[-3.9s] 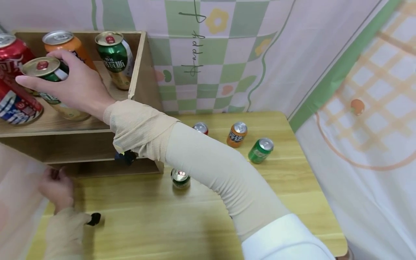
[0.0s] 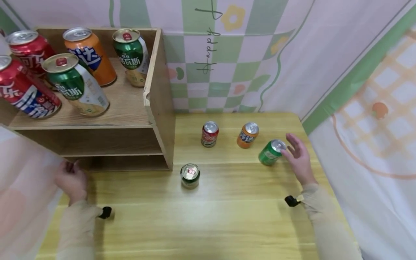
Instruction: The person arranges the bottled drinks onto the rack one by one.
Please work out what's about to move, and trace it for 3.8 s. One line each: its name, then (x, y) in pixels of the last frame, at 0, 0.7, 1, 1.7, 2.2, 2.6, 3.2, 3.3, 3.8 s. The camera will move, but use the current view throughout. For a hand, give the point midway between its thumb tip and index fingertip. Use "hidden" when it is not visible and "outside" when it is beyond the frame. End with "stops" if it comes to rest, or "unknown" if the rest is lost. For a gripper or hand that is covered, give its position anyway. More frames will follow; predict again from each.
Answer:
green Sprite can: (272, 152) (272, 152) (272, 151) (271, 152) (271, 153) (272, 154) (274, 144) (274, 140) (276, 114)
right hand: (293, 143) (286, 146) (285, 145) (282, 145) (283, 146) (284, 146) (286, 133) (286, 129) (289, 100)

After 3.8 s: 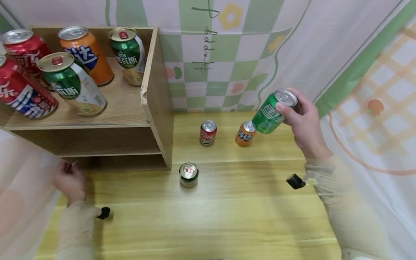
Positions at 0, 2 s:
green Sprite can: (273, 112) (120, 42)
right hand: (286, 98) (115, 7)

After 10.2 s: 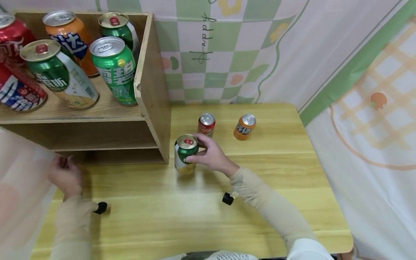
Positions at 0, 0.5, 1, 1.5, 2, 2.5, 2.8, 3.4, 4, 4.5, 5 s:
green and cream kvass can: (186, 153) (156, 161) (119, 151) (91, 145) (71, 142) (63, 140) (59, 139) (60, 136) stops
right hand: (196, 148) (165, 159) (126, 148) (96, 145) (77, 140) (70, 135) (64, 135) (71, 132) (79, 130) (83, 130) (85, 132)

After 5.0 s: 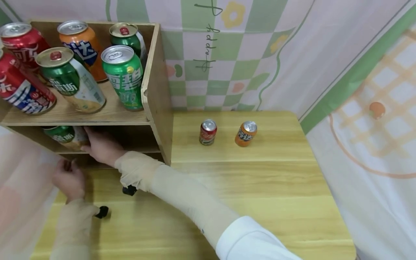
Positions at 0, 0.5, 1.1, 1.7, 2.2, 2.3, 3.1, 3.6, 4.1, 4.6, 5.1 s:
right hand: (91, 134) (98, 133) (121, 161) (193, 149) (223, 135) (225, 131) (222, 125) (215, 126) stops

